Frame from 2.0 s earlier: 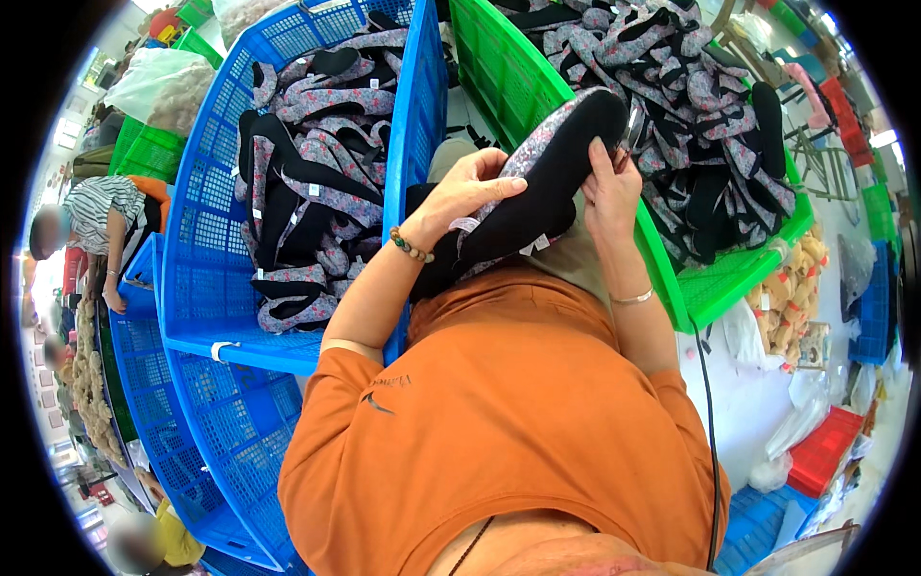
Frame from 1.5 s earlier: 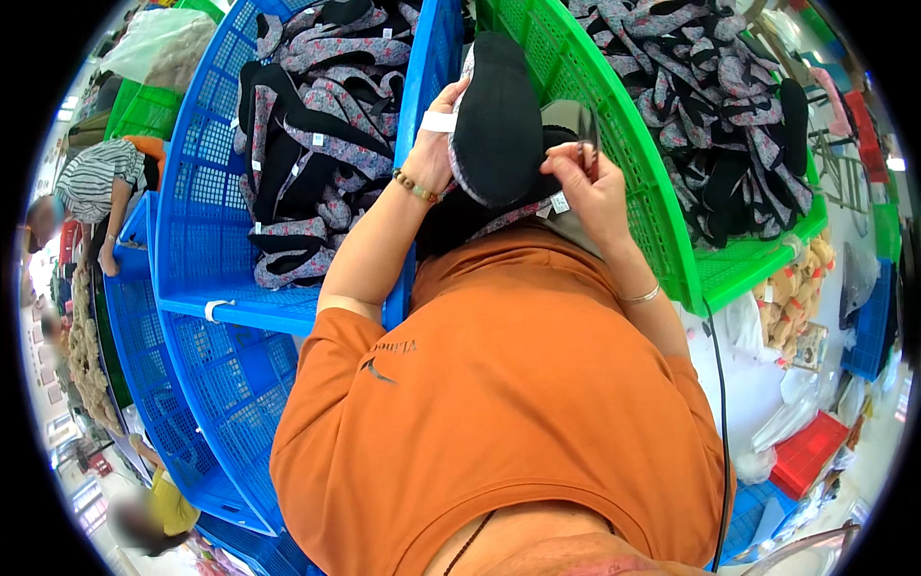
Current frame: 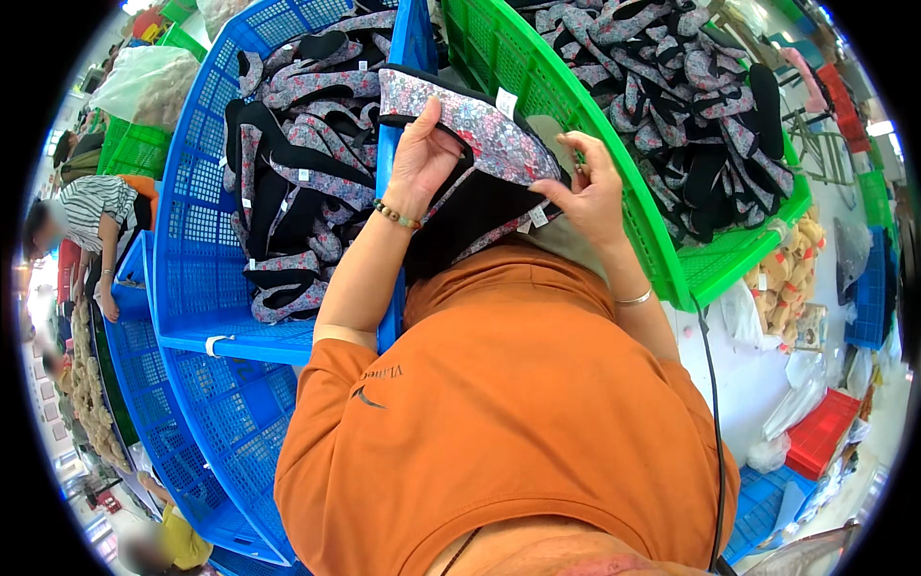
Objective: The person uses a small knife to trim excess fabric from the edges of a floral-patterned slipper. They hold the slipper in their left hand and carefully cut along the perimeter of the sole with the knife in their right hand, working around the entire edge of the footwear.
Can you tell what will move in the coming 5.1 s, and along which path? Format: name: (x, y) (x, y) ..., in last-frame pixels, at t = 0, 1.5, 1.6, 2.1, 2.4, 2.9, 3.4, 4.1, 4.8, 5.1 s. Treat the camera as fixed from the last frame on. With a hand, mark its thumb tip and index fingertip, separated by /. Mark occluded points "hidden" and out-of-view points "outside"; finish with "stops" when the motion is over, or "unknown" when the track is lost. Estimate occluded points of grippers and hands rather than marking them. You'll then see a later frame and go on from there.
floral slipper with black sole: (472, 130) (471, 133) (472, 134) (468, 132) (473, 136) (481, 141) stops
small metal thread snips: (578, 161) (619, 138) (653, 126) (575, 176) (569, 177) (586, 170) (570, 184) (583, 155) (566, 186) (567, 180)
left hand: (433, 100)/(441, 91) (502, 177)/(506, 137) (498, 178)/(502, 137) (490, 177)/(493, 132) (496, 178)/(500, 144) (498, 185)/(503, 146) (497, 186)/(500, 146) (497, 187)/(502, 144) (493, 184)/(499, 147) (495, 194)/(504, 143)
right hand: (540, 171)/(566, 149) (586, 138)/(586, 141) (622, 129)/(615, 136) (569, 190)/(596, 183) (565, 190)/(593, 182) (577, 184)/(602, 182) (565, 198)/(592, 191) (555, 165)/(569, 170) (556, 202)/(583, 196) (558, 189)/(583, 188)

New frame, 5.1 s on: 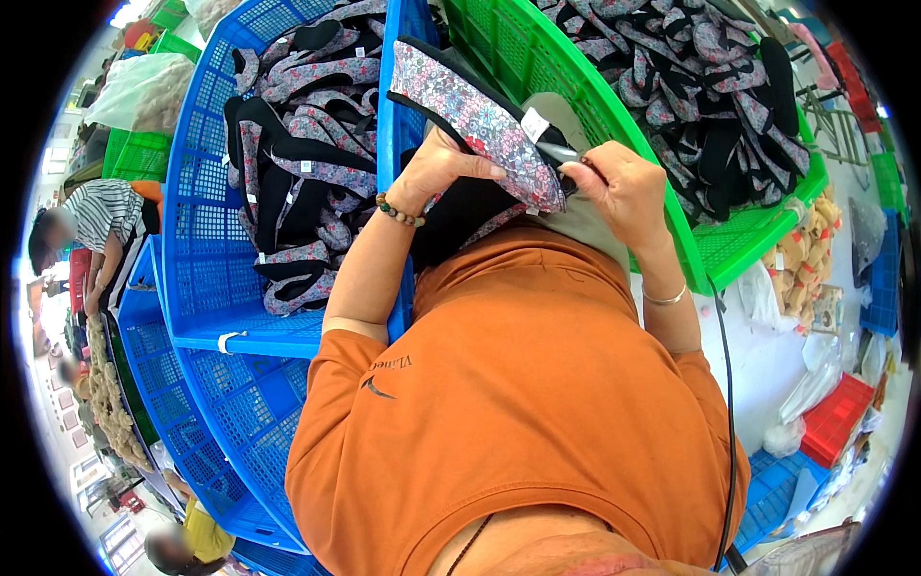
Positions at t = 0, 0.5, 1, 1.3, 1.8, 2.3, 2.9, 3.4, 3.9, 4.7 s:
floral slipper with black sole: (482, 125) (477, 124) (475, 122) (474, 121) (474, 123) (472, 124) (477, 121) (474, 108) (454, 87) (287, 130)
small metal thread snips: (573, 158) (564, 169) (559, 167) (558, 164) (574, 161) (576, 172) (570, 162) (549, 141) (567, 130) (621, 140)
left hand: (498, 176)/(504, 122) (489, 169)/(493, 120) (487, 167)/(488, 115) (488, 169)/(491, 114) (488, 170)/(492, 120) (475, 152)/(479, 106) (461, 132)/(474, 94) (433, 112)/(453, 82) (397, 84)/(429, 60) (262, 112)/(254, 113)
right hand: (563, 169)/(590, 166) (566, 184)/(574, 186) (562, 178)/(570, 178) (558, 173)/(567, 177) (553, 164)/(563, 170) (572, 186)/(584, 175) (560, 168)/(575, 170) (529, 154)/(551, 147) (532, 141)/(550, 119) (604, 145)/(603, 152)

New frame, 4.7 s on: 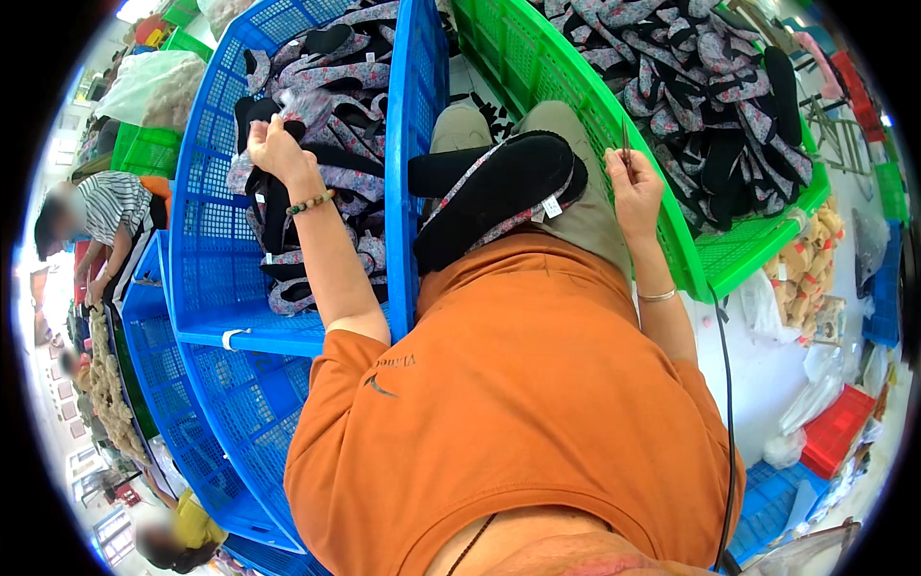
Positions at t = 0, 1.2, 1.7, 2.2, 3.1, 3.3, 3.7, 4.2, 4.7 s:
floral slipper with black sole: (299, 130) (289, 152) stops
floral slipper with black sole: (494, 194) (518, 146) (526, 234) (547, 255) (531, 248) (535, 255) (540, 257) (538, 256) (538, 248)
small metal thread snips: (626, 150) (639, 128) (611, 150) (614, 232) (624, 215) (611, 249) (596, 265) (593, 263) (583, 274)
left hand: (276, 111)/(268, 111) (422, 171)/(486, 108) (557, 214)/(540, 229) (592, 179)/(598, 174) (547, 272)/(549, 259) (535, 264)/(541, 259) (549, 245)/(553, 252) (571, 236)/(580, 234) (564, 226)/(575, 225)
right hand: (609, 154)/(608, 161) (613, 124)/(609, 140) (591, 163)/(574, 162) (578, 240)/(583, 198) (610, 236)/(609, 220) (610, 266)/(624, 254) (596, 287)/(629, 274) (593, 283)/(632, 272) (586, 289)/(625, 280)

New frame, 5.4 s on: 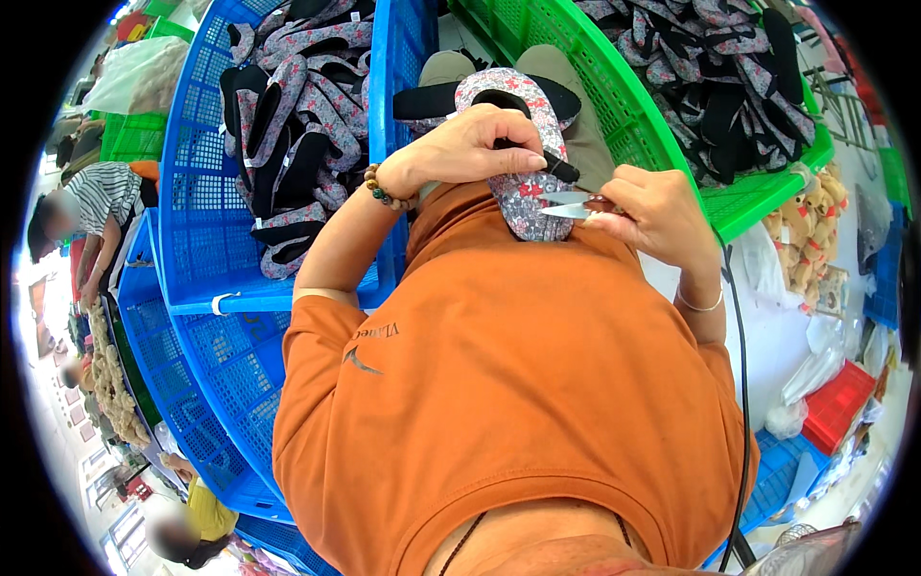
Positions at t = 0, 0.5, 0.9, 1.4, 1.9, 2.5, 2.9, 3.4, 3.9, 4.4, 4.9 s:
floral slipper with black sole: (518, 151) (516, 152) (515, 150) (517, 147) (510, 140) (492, 135) (490, 137) (495, 134) (493, 133) (505, 141) (505, 143)
small metal thread snips: (580, 204) (581, 190) (623, 126) (564, 160) (604, 117) (548, 130) (528, 120) (542, 119) (551, 118) (547, 140) (568, 137)
left hand: (540, 167)/(535, 161) (538, 160)/(541, 170) (537, 161)/(538, 169) (540, 206)/(555, 176) (522, 176)/(513, 155) (489, 160)/(497, 135) (480, 151)/(481, 124) (477, 149)/(486, 130) (481, 147)/(486, 128) (505, 169)/(517, 147) (506, 172)/(520, 148)
right hand: (590, 222)/(616, 208) (592, 211)/(627, 202) (616, 142)/(644, 147) (549, 180)/(564, 161) (595, 121)/(598, 124) (542, 150)/(563, 129) (521, 143)/(544, 119) (535, 135)/(555, 123) (545, 138)/(574, 133) (551, 162)/(593, 140) (568, 159)/(609, 142)

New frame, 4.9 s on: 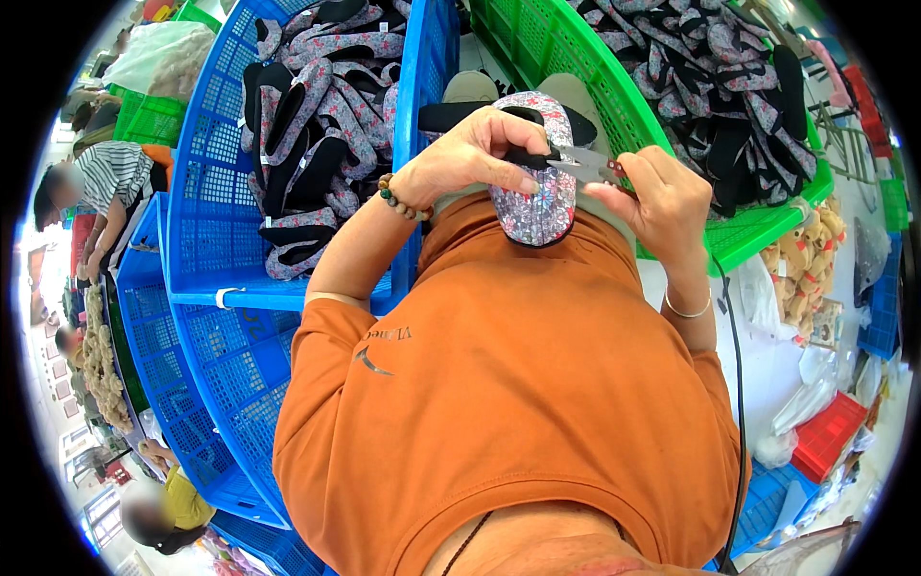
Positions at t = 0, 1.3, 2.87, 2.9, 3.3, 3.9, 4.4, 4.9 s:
floral slipper with black sole: (532, 167) (523, 181) (531, 178) (532, 178) (529, 180) (525, 162) (508, 173) (574, 71)
small metal thread snips: (590, 166) (590, 170) (621, 116) (610, 130) (562, 142) (615, 138) (552, 154) (577, 145)
left hand: (531, 194)/(545, 172) (544, 125)/(548, 139) (533, 198)/(534, 172) (533, 198)/(533, 172) (540, 191)/(532, 168) (522, 163)/(529, 136) (512, 183)/(521, 150) (496, 125)/(501, 120)
right hand: (589, 186)/(627, 173) (565, 191)/(570, 150) (579, 143)/(577, 128) (576, 146)/(571, 128) (539, 168)/(550, 142) (584, 146)/(590, 151) (536, 179)/(540, 150) (564, 147)/(580, 133)

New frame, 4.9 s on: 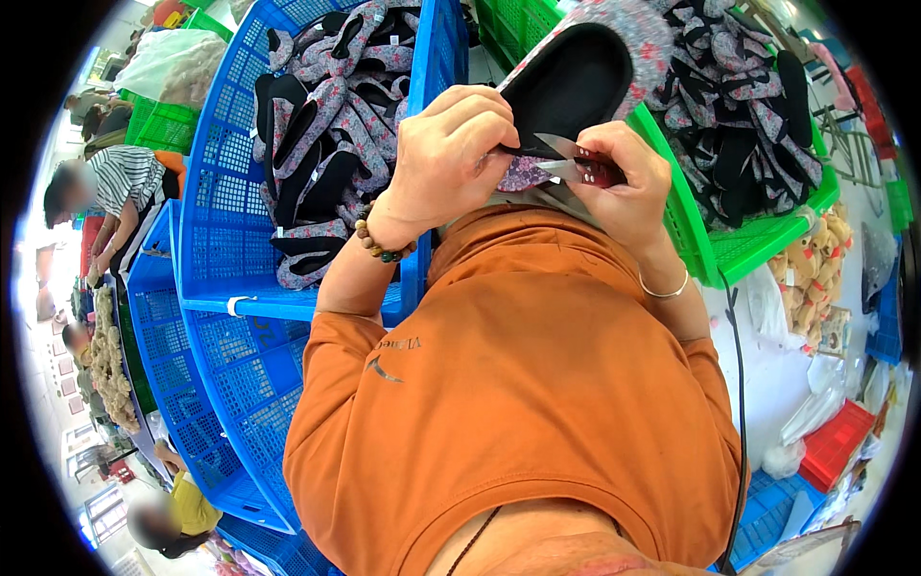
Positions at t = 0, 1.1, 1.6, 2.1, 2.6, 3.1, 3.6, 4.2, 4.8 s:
floral slipper with black sole: (576, 89) (569, 134) (534, 132) (529, 132) (534, 135) (521, 153) (510, 154) (517, 153) (481, 181)
small metal thread snips: (580, 163) (601, 112) (600, 117) (599, 109) (594, 108) (602, 98) (581, 79) (599, 73) (558, 98)
left hand: (501, 144)/(505, 140) (528, 108)/(520, 77) (413, 266)/(391, 126) (421, 498)/(304, 495) (535, 97)/(542, 54) (538, 100)/(548, 93) (528, 75)/(537, 78) (523, 100)/(532, 86) (489, 114)/(507, 109)
right hand: (567, 165)/(582, 151) (580, 115)/(594, 93) (579, 128)/(592, 90) (571, 110)/(588, 82) (569, 111)/(587, 81) (568, 106)/(581, 101) (544, 93)/(564, 88) (572, 87)/(577, 93) (542, 121)/(543, 130)

